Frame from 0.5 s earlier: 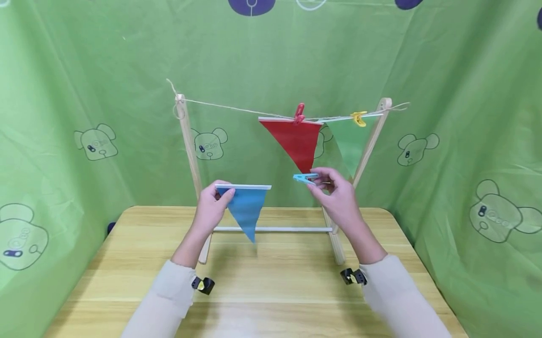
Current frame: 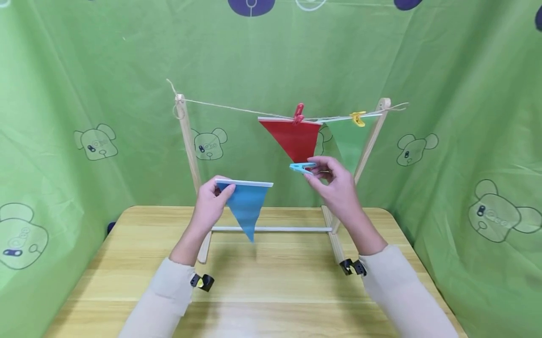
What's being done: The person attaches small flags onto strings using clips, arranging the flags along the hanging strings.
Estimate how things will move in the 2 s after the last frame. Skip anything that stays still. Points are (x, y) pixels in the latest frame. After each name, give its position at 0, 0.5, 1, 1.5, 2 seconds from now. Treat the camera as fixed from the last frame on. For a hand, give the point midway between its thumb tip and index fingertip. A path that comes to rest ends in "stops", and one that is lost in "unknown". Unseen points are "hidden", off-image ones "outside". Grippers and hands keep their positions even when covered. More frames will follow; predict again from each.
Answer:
blue triangular flag: (246, 203) (247, 194) (245, 187) (242, 178) (241, 171)
light blue clothespin: (302, 168) (301, 155) (301, 143) (297, 130) (290, 114)
left hand: (248, 184) (247, 176) (244, 168) (241, 158) (240, 151)
right hand: (320, 167) (320, 156) (320, 144) (317, 131) (309, 115)

